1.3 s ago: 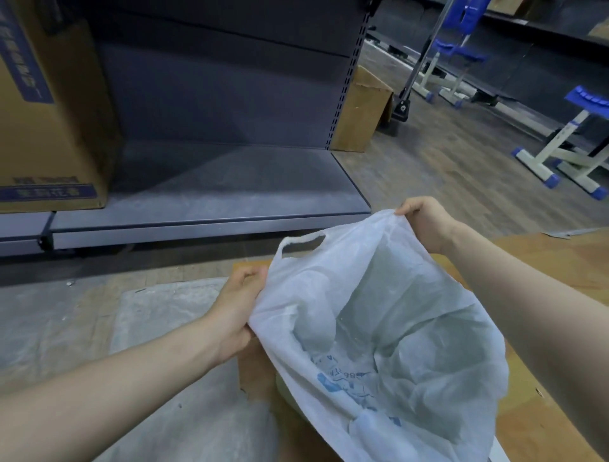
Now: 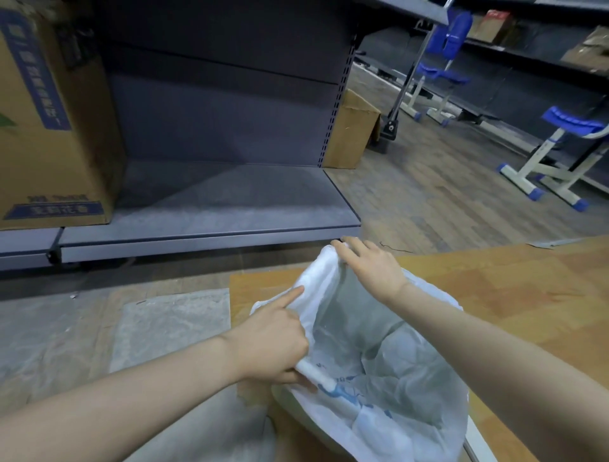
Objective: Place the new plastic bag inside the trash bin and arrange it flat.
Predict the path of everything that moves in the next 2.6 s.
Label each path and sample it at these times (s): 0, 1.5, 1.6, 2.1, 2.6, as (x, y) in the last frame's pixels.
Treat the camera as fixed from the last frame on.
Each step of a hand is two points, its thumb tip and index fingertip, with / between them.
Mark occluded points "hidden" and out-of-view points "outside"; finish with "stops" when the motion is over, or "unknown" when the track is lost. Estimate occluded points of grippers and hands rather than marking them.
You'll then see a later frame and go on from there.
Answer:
white plastic bag with blue print: (371, 357) (372, 352) (369, 352) (362, 313) (366, 333)
pale green trash bin: (309, 419) hidden hidden (356, 378) (369, 372)
left hand: (303, 365)/(275, 349) (297, 288)/(327, 240) (299, 287)/(329, 239) (300, 267)/(292, 291) (320, 311)/(306, 322)
right hand: (375, 282)/(341, 248) (400, 299)/(415, 300) (416, 300)/(420, 305) (441, 306)/(434, 311) (460, 350)/(432, 294)

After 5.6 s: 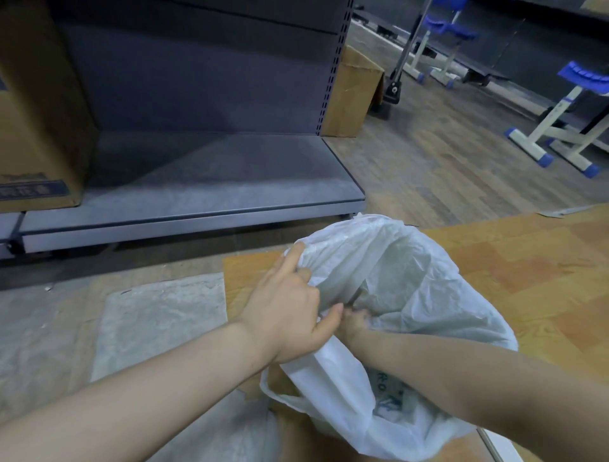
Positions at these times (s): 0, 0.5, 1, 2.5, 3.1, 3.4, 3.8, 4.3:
white plastic bag with blue print: (395, 310) (387, 305) (386, 298) (401, 296) (396, 294) (393, 288) (400, 291) (392, 290)
pale green trash bin: (366, 381) (358, 379) (373, 389) (401, 402) stops
left hand: (347, 307)/(307, 301) (346, 302)/(305, 305) (335, 300)/(294, 314) (351, 342)/(331, 352) (328, 349)/(330, 353) (344, 350)/(330, 353) (348, 294)/(328, 259) (337, 287)/(310, 285)

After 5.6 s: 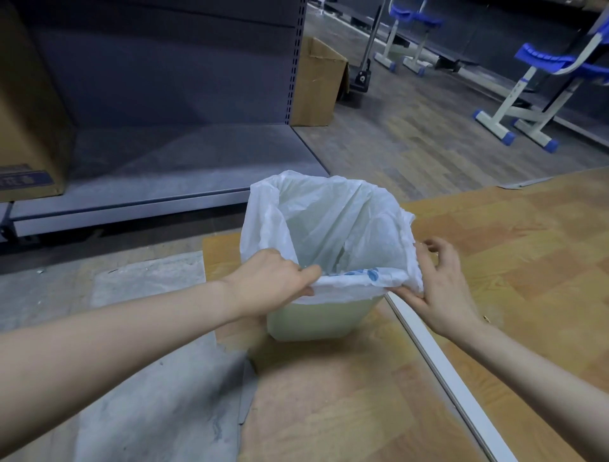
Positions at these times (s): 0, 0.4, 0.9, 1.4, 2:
white plastic bag with blue print: (331, 236) (325, 235) (319, 228) (322, 231) (325, 229)
pale green trash bin: (322, 305) (322, 304) (316, 295) (316, 297) (317, 283)
left hand: (294, 300)/(287, 284) (290, 300)/(284, 282) (283, 290)/(285, 270) (295, 293)/(279, 270) (299, 277)/(273, 251)
right hand: (388, 277)/(410, 251) (383, 279)/(379, 239) (391, 272)/(387, 237) (362, 286)/(359, 246) (359, 271)/(385, 261)

